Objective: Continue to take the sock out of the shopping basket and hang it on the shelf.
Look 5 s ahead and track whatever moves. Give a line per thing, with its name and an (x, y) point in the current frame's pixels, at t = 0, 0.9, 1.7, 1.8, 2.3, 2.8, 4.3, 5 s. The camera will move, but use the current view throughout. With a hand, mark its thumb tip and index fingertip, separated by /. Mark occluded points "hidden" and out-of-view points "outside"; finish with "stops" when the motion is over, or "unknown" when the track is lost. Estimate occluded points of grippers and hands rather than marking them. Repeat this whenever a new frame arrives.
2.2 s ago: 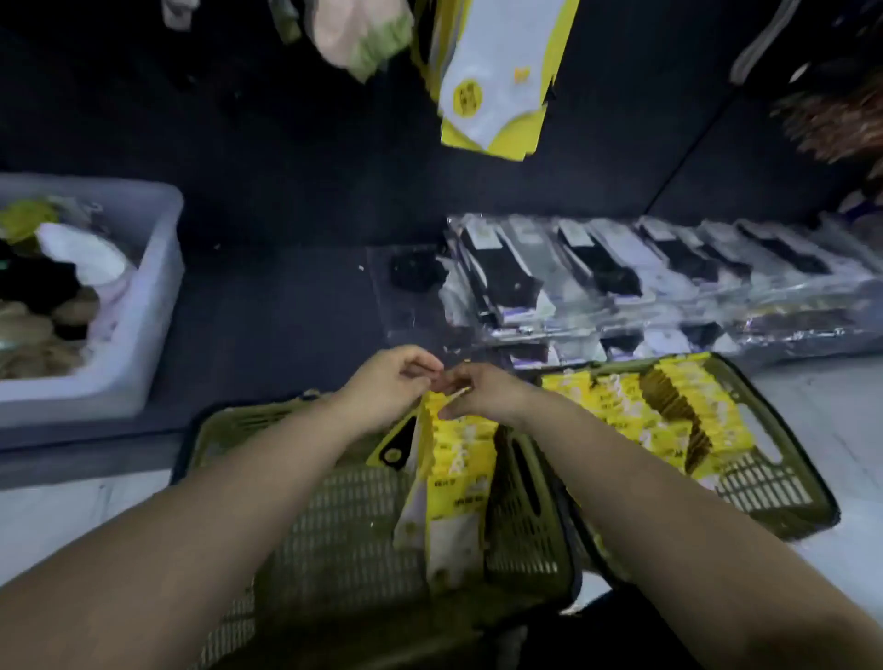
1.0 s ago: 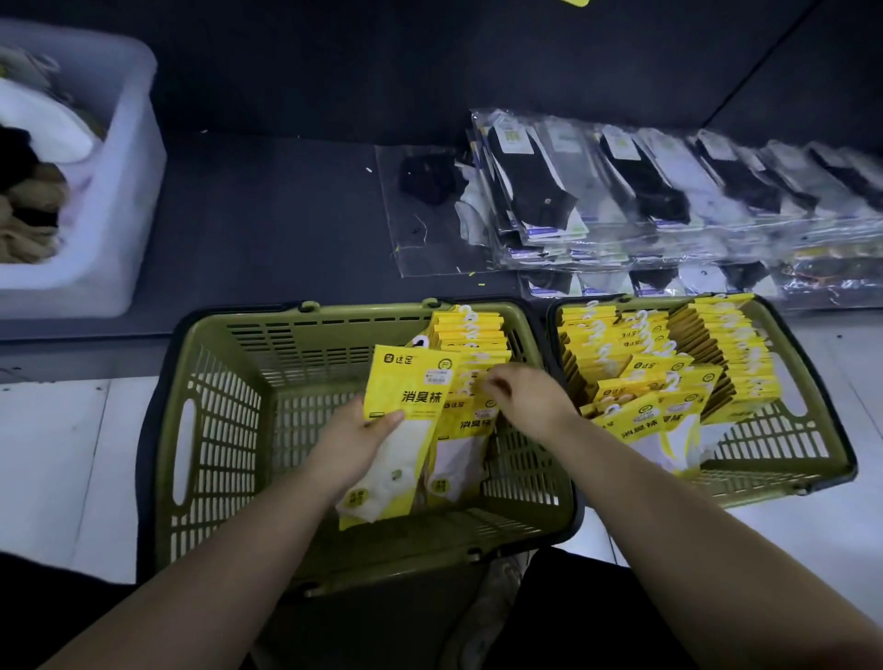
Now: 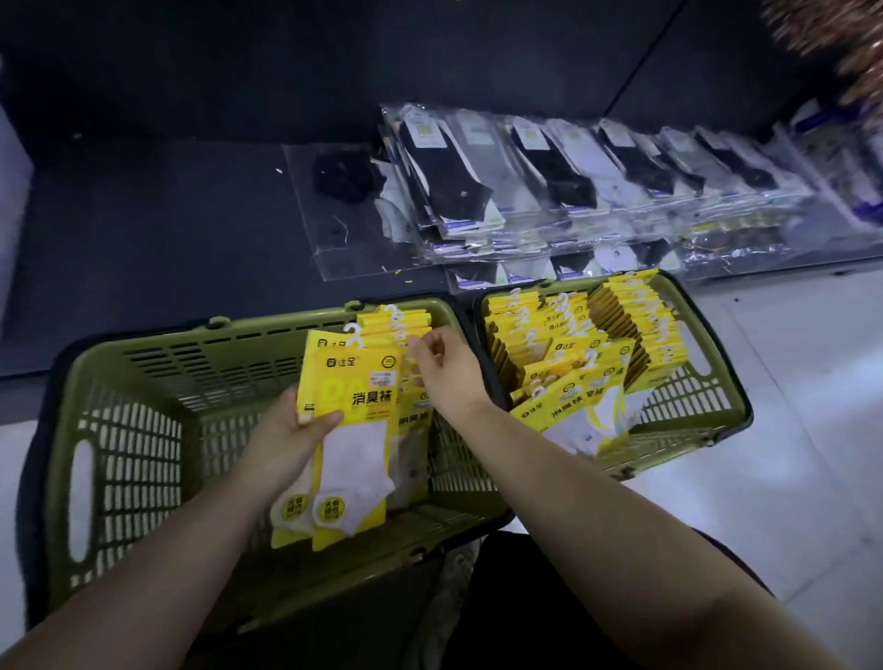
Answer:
yellow pack of cream socks: (299, 463) (291, 419) (226, 417) (223, 419) (237, 398) (212, 409) (203, 425) (126, 351)
yellow pack of pale pink socks: (352, 445) (320, 426) hidden hidden hidden hidden hidden hidden
yellow pack of cream socks: hidden (382, 436) (283, 449) (281, 447) (259, 403) (234, 407) (222, 426) hidden
yellow pack of cream socks: hidden hidden (393, 447) (393, 460) (310, 433) (281, 437) (263, 456) (239, 388)
yellow pack of lilac socks: hidden hidden hidden hidden hidden hidden (406, 429) (400, 367)
yellow pack of lilac socks: hidden hidden hidden hidden (354, 446) (354, 446) (349, 418) hidden
left hand: (341, 412)/(329, 393) (312, 391)/(321, 386) (268, 426)/(263, 407) (267, 424)/(261, 408) (282, 409)/(288, 390) (274, 422)/(267, 402) (256, 437)/(243, 418) (205, 361)/(206, 337)
right hand: (406, 342)/(415, 350) (371, 346)/(374, 338) (410, 413)/(410, 373) (410, 422)/(405, 397) (326, 358)/(348, 336) (409, 421)/(386, 369) (386, 394)/(437, 371) (386, 309)/(376, 295)

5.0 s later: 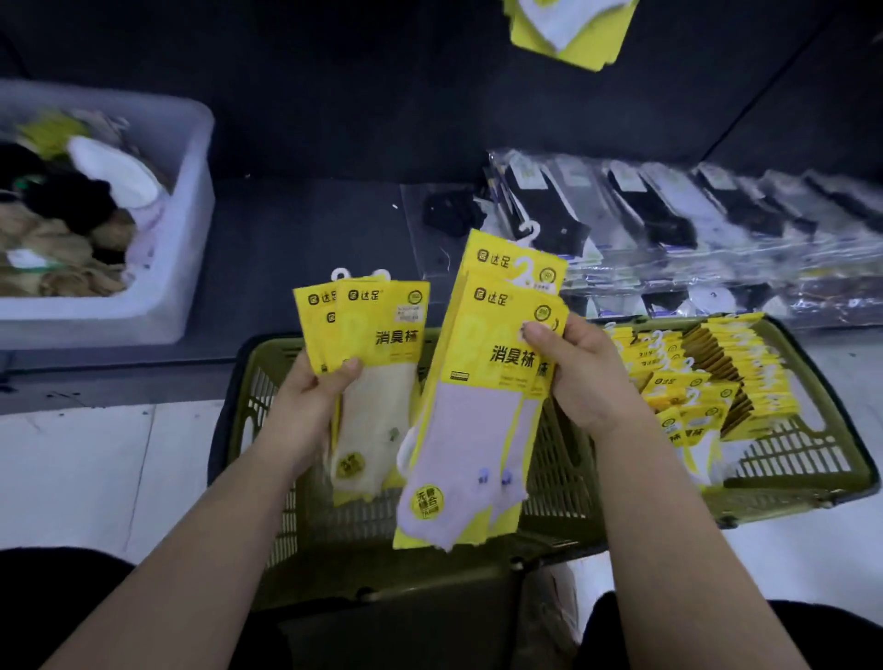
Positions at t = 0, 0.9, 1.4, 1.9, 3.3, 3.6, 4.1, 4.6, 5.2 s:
yellow pack of cream socks: (315, 345) hidden hidden hidden hidden hidden outside outside outside
yellow pack of cream socks: (375, 387) hidden hidden hidden hidden hidden hidden (567, 71) (634, 32)
yellow pack of white socks: hidden (391, 96) outside outside outside outside (695, 11) outside outside
yellow pack of lilac socks: (524, 380) (389, 223) (455, 129) (506, 123) outside outside outside hidden hidden
yellow pack of lilac socks: (472, 412) hidden outside outside hidden hidden hidden hidden hidden
left hand: (353, 361)/(354, 342) (411, 223)/(411, 200) outside outside outside outside outside outside outside
right hand: (516, 328)/(508, 315) (497, 140)/(505, 113) outside outside outside outside outside outside outside

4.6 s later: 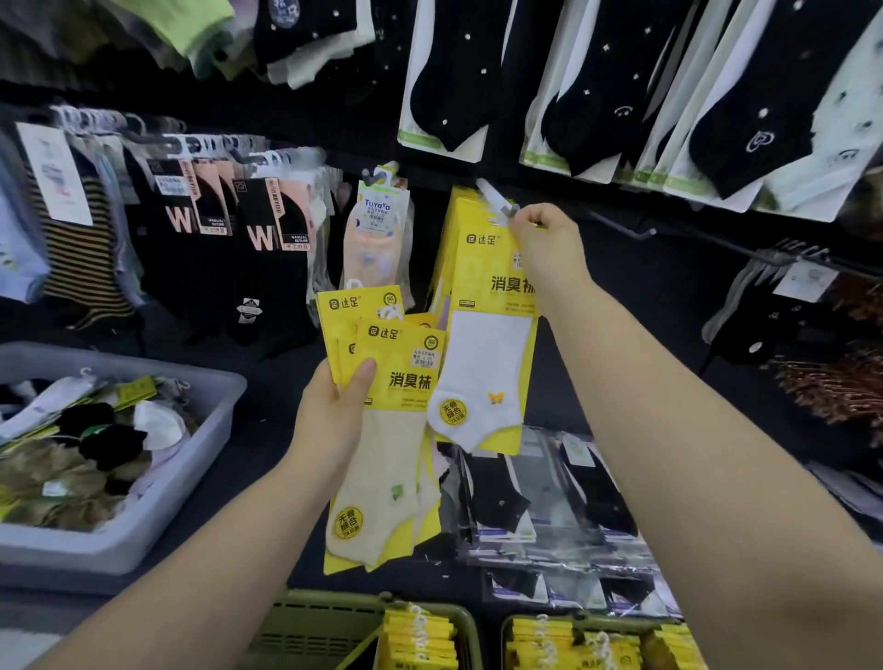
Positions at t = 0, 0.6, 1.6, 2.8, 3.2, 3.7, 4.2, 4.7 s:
yellow pack of cream socks: (339, 352) (350, 336) (311, 347) (354, 375) (310, 369) (348, 390) (393, 383) (383, 373)
yellow pack of pale pink socks: hidden hidden (407, 323) (383, 381) (367, 403) (401, 426) (453, 426) (492, 327)
yellow pack of cream socks: hidden hidden (365, 440) (429, 440) (486, 341) (487, 324) (502, 271) (502, 271)
yellow pack of cream socks: (386, 442) (409, 435) (482, 319) (488, 281) (488, 281) hidden hidden hidden
yellow pack of white socks: (487, 338) (491, 274) hidden hidden hidden hidden hidden hidden
left hand: (368, 356)/(375, 351) (398, 356)/(396, 336) (350, 352)/(351, 342) (378, 357)/(382, 346) (339, 337)/(342, 332) (376, 357)/(381, 352) (424, 340)/(429, 332) (377, 316)/(394, 310)
right hand: (517, 216)/(511, 225) (413, 346)/(449, 312) (511, 207)/(503, 208) (450, 342)/(461, 320) (535, 226)/(524, 230) (522, 212)/(531, 206) (454, 314)/(466, 300) (527, 210)/(519, 212)

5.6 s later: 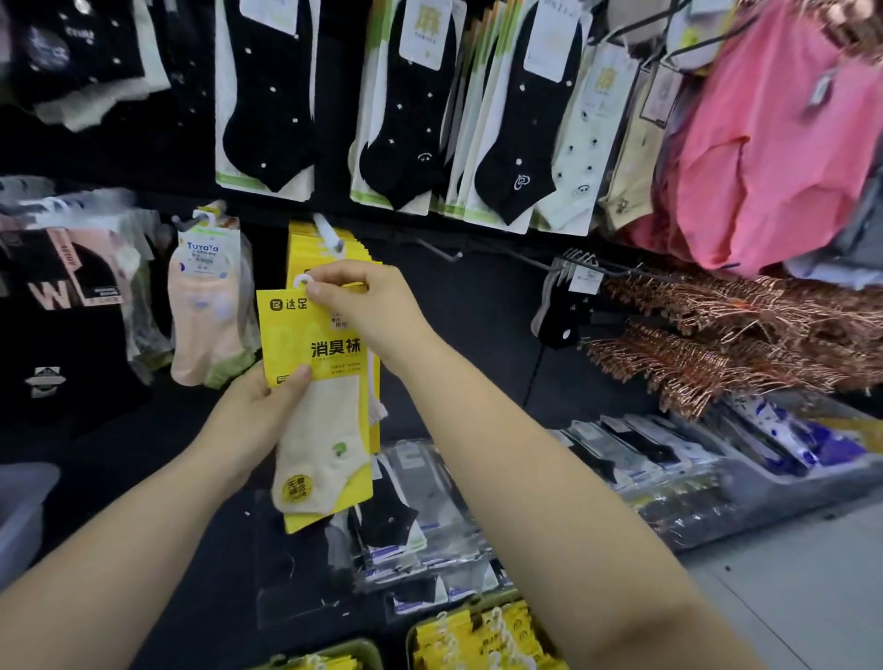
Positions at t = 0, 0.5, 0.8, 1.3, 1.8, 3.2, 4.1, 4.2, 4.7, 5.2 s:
yellow pack of cream socks: (320, 403) (332, 363) (338, 369) (335, 363) (320, 481) stops
left hand: (306, 362)/(327, 352) (299, 369)/(311, 339) (300, 370)/(308, 358) (309, 394)/(296, 342) (284, 553)/(292, 522) outside outside outside outside outside
right hand: (311, 283)/(308, 282) (348, 245)/(334, 239) (345, 252)/(333, 241) (351, 275)/(365, 259) (336, 563)/(344, 543) outside outside outside outside outside/(274, 666)

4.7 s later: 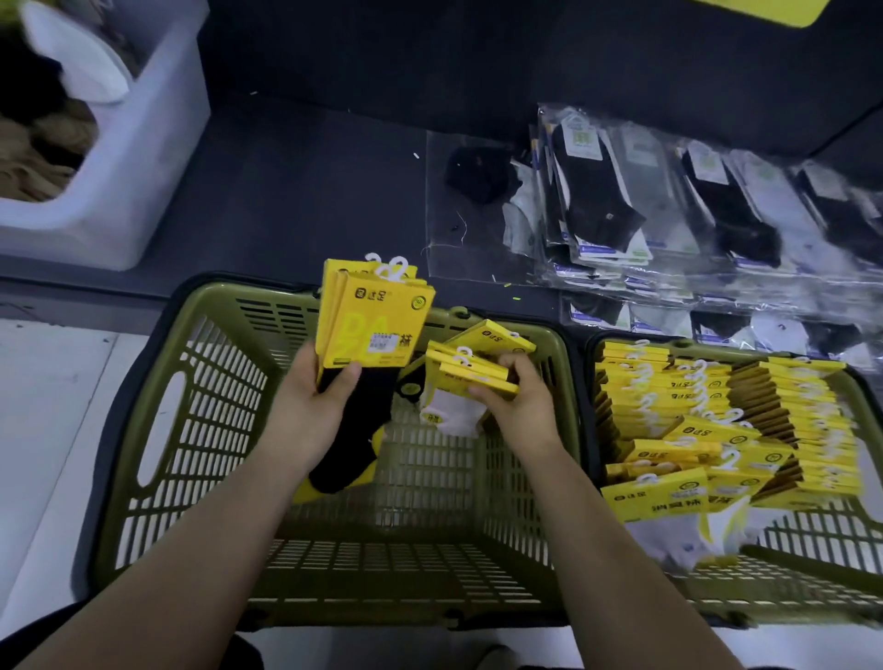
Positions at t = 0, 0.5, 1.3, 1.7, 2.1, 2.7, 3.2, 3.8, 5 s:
yellow pack of black socks with small motif: (476, 348) (494, 361) (516, 376) (707, 400) outside outside outside hidden hidden
yellow pack of pale pink socks: (462, 397) (439, 412) (383, 373) (500, 387) (829, 342) outside outside outside hidden
yellow pack of plain black socks: (362, 384) (370, 394) (329, 351) (465, 310) (773, 282) outside outside hidden outside
left hand: (352, 358)/(349, 336) (379, 352)/(385, 352) (377, 352)/(348, 320) (527, 316)/(502, 272) (832, 294)/(765, 238) outside outside outside outside
right hand: (473, 387)/(490, 366) (474, 325)/(475, 316) (548, 343)/(557, 340) (685, 192)/(669, 179) outside unknown

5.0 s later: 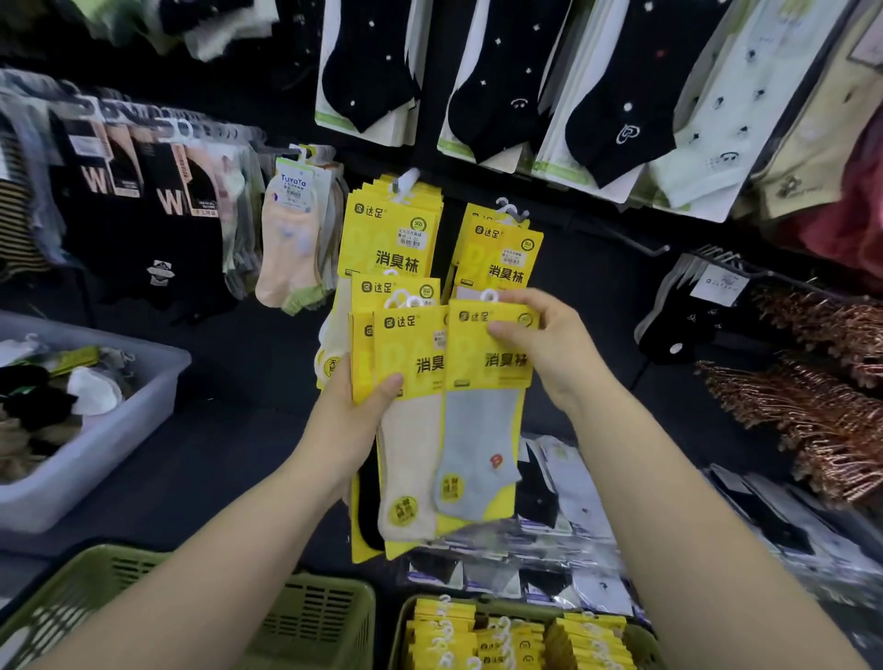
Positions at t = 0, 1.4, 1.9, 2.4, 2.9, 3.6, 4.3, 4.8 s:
yellow pack of light blue socks: (483, 412) (489, 242) hidden hidden hidden hidden hidden hidden
yellow pack of cream socks: (410, 428) (461, 374) (483, 302) (500, 274) (500, 274) hidden hidden hidden
yellow pack of plain black socks: (364, 456) (394, 411) (388, 412) (429, 423) (487, 334) (484, 273) (484, 273) hidden
yellow pack of lilac socks: hidden hidden hidden hidden (370, 399) (393, 428) (492, 302) (491, 265)
yellow pack of cream socks: (389, 293) (400, 271) (391, 277) (413, 286) (373, 275) (372, 314) (348, 381) (394, 391)
left hand: (397, 370)/(393, 343) (390, 339)/(401, 329) (375, 339)/(390, 328) (424, 352)/(421, 334) (352, 332)/(372, 323) (382, 348)/(396, 334) (328, 348)/(347, 349) (380, 353)/(393, 347)
right hand: (484, 323)/(489, 298) (516, 258)/(508, 255) (519, 220)/(531, 221) (439, 313)/(445, 298) (523, 229)/(519, 224) (395, 326)/(433, 310) (518, 214)/(514, 209) (431, 272)/(424, 283)

